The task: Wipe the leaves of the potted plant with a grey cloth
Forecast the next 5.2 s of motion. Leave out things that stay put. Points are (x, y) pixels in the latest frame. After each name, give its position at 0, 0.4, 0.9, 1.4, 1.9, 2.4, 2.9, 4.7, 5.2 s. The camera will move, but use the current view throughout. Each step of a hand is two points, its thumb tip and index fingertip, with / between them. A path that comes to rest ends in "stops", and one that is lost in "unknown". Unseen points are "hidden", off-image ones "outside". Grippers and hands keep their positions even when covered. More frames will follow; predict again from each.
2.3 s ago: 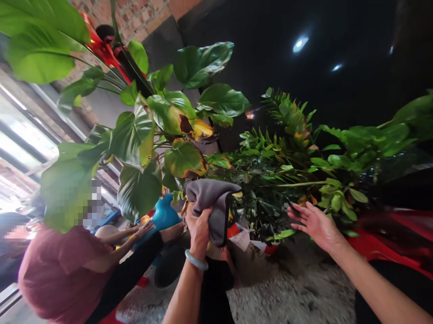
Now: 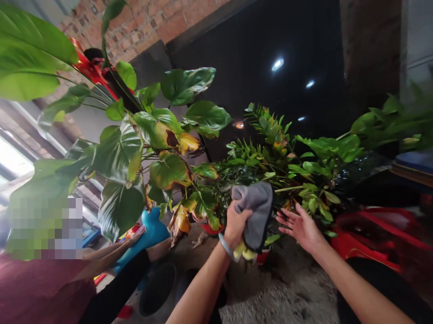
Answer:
grey cloth with yellow backing: (255, 212) (245, 188) (240, 204) (231, 208) (226, 223) (230, 244) (238, 258) (271, 240) (274, 248)
left hand: (253, 210)/(246, 203) (243, 198)/(235, 194) (237, 211)/(229, 204) (226, 217)/(218, 209) (220, 227)/(212, 220) (221, 245)/(216, 237) (230, 255)/(225, 251) (258, 238)/(258, 232) (237, 235)/(233, 237)
right hand: (292, 206)/(279, 207) (292, 206)/(280, 209) (291, 206)/(279, 209) (290, 208)/(279, 211) (288, 209)/(278, 212) (286, 211)/(278, 214) (283, 214)/(279, 216) (267, 237)/(275, 232) (270, 227)/(274, 230)

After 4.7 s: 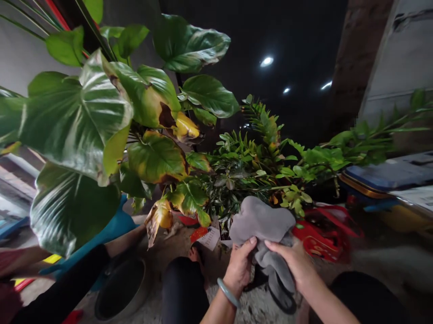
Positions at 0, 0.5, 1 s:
left hand: (255, 238)/(250, 231) (226, 233)/(221, 234) (234, 237)/(232, 225)
right hand: (265, 238)/(269, 232) (267, 228)/(268, 229) (263, 232)/(264, 235)

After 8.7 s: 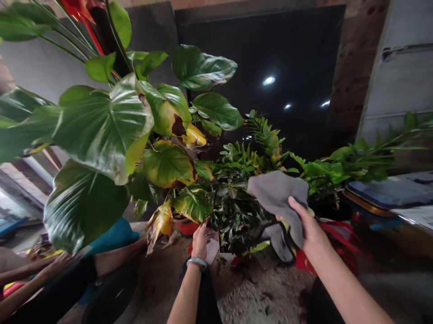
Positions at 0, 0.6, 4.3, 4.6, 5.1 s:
grey cloth with yellow backing: (280, 203) (271, 191) (233, 238) (251, 253) (266, 258)
right hand: (284, 199)/(282, 202) (271, 192)/(270, 192) (235, 238)/(235, 232) (256, 246)/(256, 239) (268, 243)/(264, 244)

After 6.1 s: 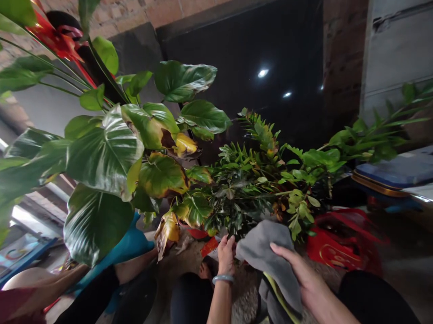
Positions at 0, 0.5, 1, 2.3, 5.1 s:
grey cloth with yellow backing: (272, 261) (269, 251) (271, 256) (273, 242) (214, 210)
left hand: (236, 233)/(232, 238) (237, 233)/(232, 237) (238, 232)/(233, 236) (214, 234)/(209, 238) unknown
right hand: (267, 239)/(265, 238) (263, 229)/(264, 230) (265, 233)/(269, 235) (269, 229)/(270, 228) (219, 219)/(222, 212)

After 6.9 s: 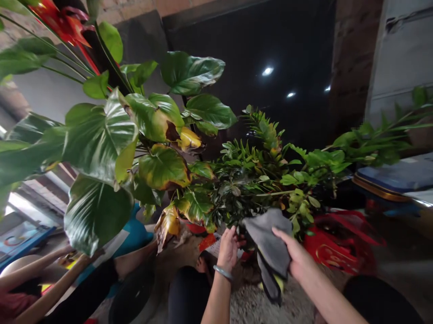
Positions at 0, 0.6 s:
grey cloth with yellow backing: (271, 246) (275, 258)
right hand: (268, 227)/(271, 231) (269, 236)/(273, 241)

